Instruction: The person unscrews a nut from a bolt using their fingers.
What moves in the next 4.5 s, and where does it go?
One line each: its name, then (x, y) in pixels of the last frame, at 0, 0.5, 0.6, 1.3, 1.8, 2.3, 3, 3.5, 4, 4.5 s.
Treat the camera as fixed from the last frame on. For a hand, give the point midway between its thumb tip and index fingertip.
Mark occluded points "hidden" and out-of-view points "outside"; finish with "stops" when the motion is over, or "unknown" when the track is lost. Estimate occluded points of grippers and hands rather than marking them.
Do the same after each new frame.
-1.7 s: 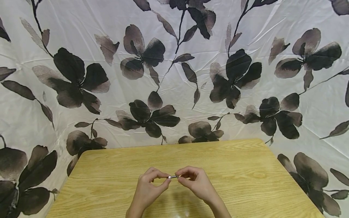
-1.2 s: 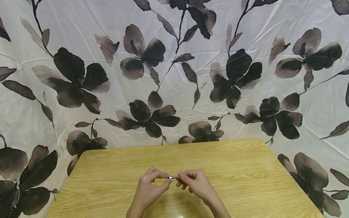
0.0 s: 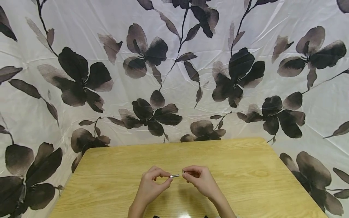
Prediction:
small silver bolt: (174, 176) (175, 179) (175, 181) (176, 188) (177, 190) stops
small silver nut: (183, 173) (188, 175) (188, 177) (185, 187) (183, 190) stops
left hand: (167, 177) (169, 180) (168, 182) (170, 189) stops
right hand: (176, 172) (182, 174) (181, 176) (179, 188) (176, 190) (176, 189) (177, 192) stops

